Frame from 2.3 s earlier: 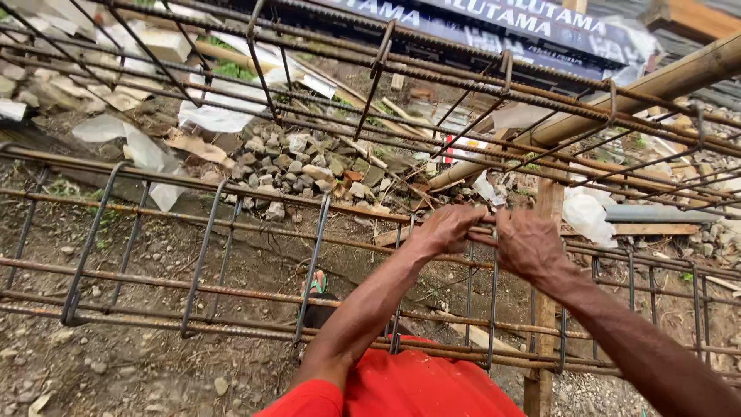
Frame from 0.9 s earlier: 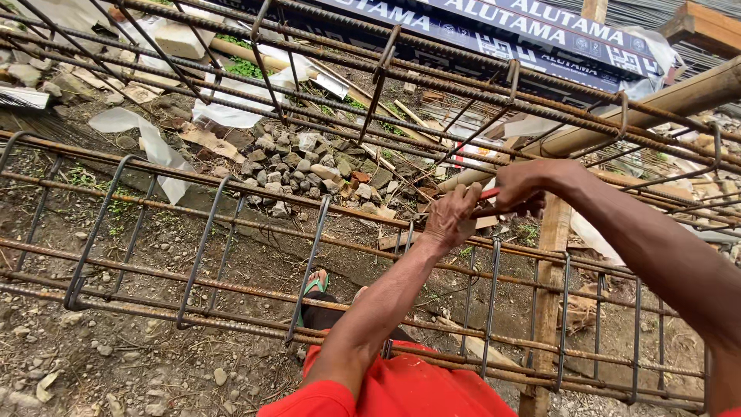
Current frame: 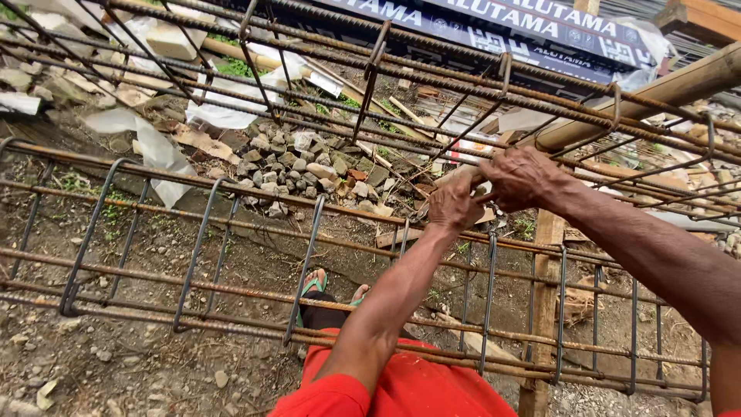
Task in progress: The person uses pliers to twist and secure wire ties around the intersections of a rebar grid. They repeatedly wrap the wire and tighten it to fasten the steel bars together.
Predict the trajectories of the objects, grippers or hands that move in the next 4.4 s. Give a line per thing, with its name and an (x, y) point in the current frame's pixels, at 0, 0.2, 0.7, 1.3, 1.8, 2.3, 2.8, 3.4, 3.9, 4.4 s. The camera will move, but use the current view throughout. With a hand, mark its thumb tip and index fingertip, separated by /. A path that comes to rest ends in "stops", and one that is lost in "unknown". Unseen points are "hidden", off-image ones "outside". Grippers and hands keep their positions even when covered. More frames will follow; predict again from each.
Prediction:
red-handled pliers: (480, 192) (482, 199) (505, 244) (433, 328) (386, 357) outside outside outside outside outside
length of thin tie wire: hidden hidden hidden hidden (348, 237) (348, 330) (349, 401) outside outside outside
left hand: (482, 195)/(475, 188) (476, 214)/(472, 201) (502, 257)/(496, 237) (412, 304)/(415, 302) (348, 255)/(354, 252) (354, 319)/(358, 320) (340, 414)/(335, 413) (342, 415)/(339, 416) outside outside
right hand: (496, 196)/(493, 179) (503, 205)/(508, 196) (523, 254)/(524, 237) (456, 348)/(459, 293) (395, 389)/(390, 351) outside outside outside outside outside

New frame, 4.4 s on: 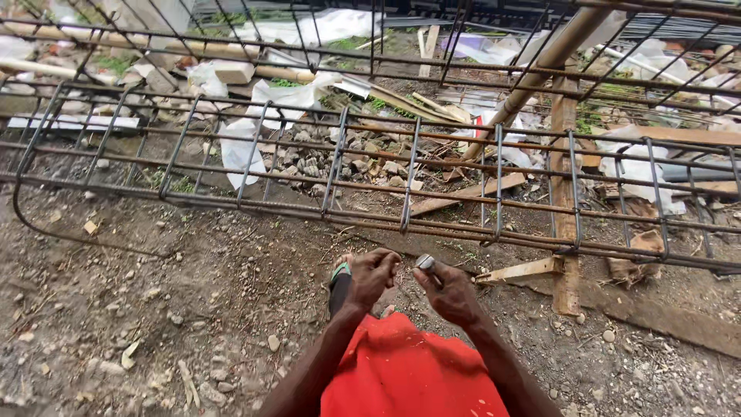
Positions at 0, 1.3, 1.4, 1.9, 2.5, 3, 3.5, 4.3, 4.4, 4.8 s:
red-handled pliers: (433, 275) (465, 274) (464, 273) (462, 277) (448, 297) (434, 283) (423, 263) (397, 172) (396, 168) (489, 200)
length of thin tie wire: (401, 272) (433, 242) (436, 242) (431, 255) (420, 284) (411, 269) (392, 254) (302, 123) (307, 122) hidden
left hand: (394, 257)/(400, 262) (441, 253)/(455, 227) (442, 253)/(453, 228) (420, 250)/(428, 237) (409, 283)/(414, 282) (409, 270)/(414, 271) (380, 249)/(385, 253) (307, 118)/(305, 125) (310, 123)/(312, 131) (307, 116)/(308, 120)
right hand: (415, 275)/(418, 281) (446, 249)/(439, 253) (447, 246)/(439, 253) (440, 261)/(433, 259) (433, 299)/(432, 304) (420, 283)/(424, 293) (411, 261)/(410, 267) (389, 169)/(384, 167) (389, 166)/(388, 165) (484, 159)/(478, 169)

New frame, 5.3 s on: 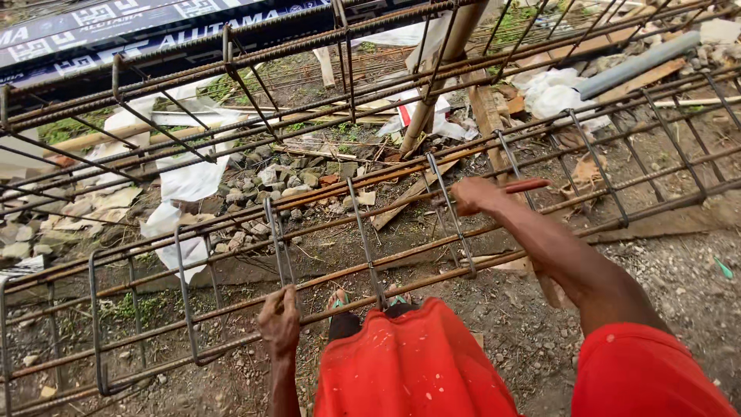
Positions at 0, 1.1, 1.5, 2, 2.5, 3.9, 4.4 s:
red-handled pliers: (489, 192) (477, 188) (480, 183) (472, 183) (455, 179) (422, 394) (472, 401)
length of thin tie wire: hidden (306, 318) (315, 316) (317, 314) (318, 314) (375, 339) (376, 334)
left hand: (291, 293)/(293, 291) (313, 306)/(313, 303) (320, 305)/(319, 301) (322, 301)/(320, 300) (322, 302)/(321, 298) (333, 279)/(347, 271) (301, 276)/(320, 266)
right hand: (463, 201)/(464, 206) (448, 196)/(452, 197) (455, 185)/(452, 188) (443, 187)/(448, 194) (449, 190)/(450, 191) (421, 391)/(406, 363) (465, 404)/(460, 407)

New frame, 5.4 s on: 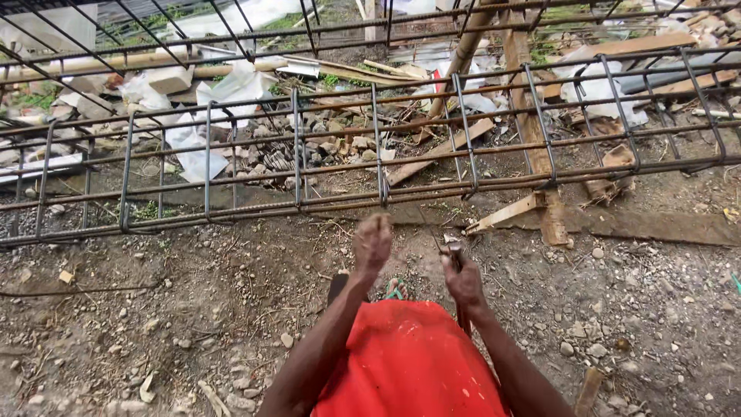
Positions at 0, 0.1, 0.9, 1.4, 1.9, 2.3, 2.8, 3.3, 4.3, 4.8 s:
red-handled pliers: (459, 272) (456, 274) (411, 229) (412, 231) (413, 233) (403, 217) (407, 219) (387, 240) (390, 256) (435, 242)
length of thin tie wire: (419, 218) (400, 214) (375, 194) (382, 201) (382, 205) (380, 202) (385, 202) (385, 211) (379, 218) (383, 241)
left hand: (383, 218)/(388, 221) (365, 208)/(371, 203) (366, 177)/(365, 179) (379, 200)/(378, 197) (374, 218)/(383, 206) (371, 192)/(379, 190) (380, 200)/(378, 200) (381, 199)/(379, 195) (376, 204)/(372, 208) (382, 219)/(387, 218)
right hand: (445, 259)/(440, 258) (440, 253)/(438, 250) (394, 211)/(394, 211) (391, 210)/(391, 210) (378, 211)/(383, 209) (380, 211)/(387, 210) (390, 212)/(390, 217) (378, 233)/(373, 230) (375, 223)/(371, 235) (417, 200)/(420, 215)

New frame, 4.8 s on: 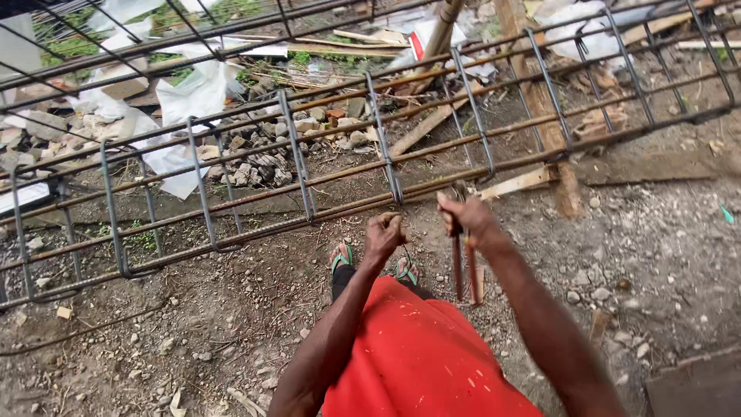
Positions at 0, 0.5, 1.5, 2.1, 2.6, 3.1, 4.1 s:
red-handled pliers: (464, 241) (438, 235) (427, 262) (435, 257) (441, 254) (436, 259) (435, 254)
length of thin tie wire: (403, 241) (405, 242) (412, 253) (432, 274) (438, 274) (424, 256) hidden
left hand: (399, 219)/(402, 215) (400, 218)/(402, 217) (427, 215)/(432, 208) (427, 218)/(420, 220) (425, 208)/(429, 219) (427, 218)/(434, 216) (431, 210)/(432, 227)
right hand: (439, 199)/(444, 215) (443, 254)/(430, 212) (425, 247)/(422, 257) (441, 282)/(442, 289) (450, 286)/(442, 255) (443, 294)/(442, 291) (439, 289)/(433, 274)

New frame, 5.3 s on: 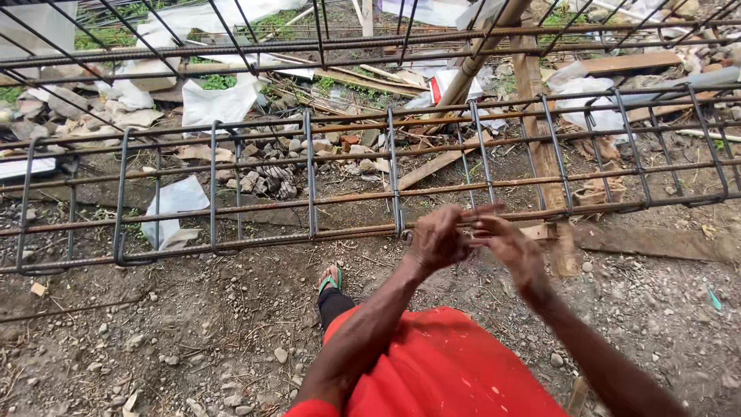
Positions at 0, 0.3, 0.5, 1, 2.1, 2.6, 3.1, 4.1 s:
red-handled pliers: (465, 227) (462, 229) (470, 259) (461, 294) (466, 272) (457, 268) (450, 279) (409, 293)
length of thin tie wire: (459, 249) (446, 285) (447, 326) (445, 343) (460, 281) (439, 301) (438, 282) (418, 289)
left hand: (469, 241)/(461, 222) (470, 236)/(458, 222) (474, 264)/(468, 255) (469, 279)/(473, 276) (457, 277)/(466, 260) (454, 270)/(452, 251) (428, 284)/(453, 257) (423, 266)/(419, 271)
right hand: (485, 241)/(478, 218) (475, 219)/(492, 211) (471, 265)/(479, 238) (474, 328)/(484, 270) (473, 284)/(490, 255) (469, 280)/(470, 247) (455, 302)/(481, 296) (408, 327)/(407, 333)

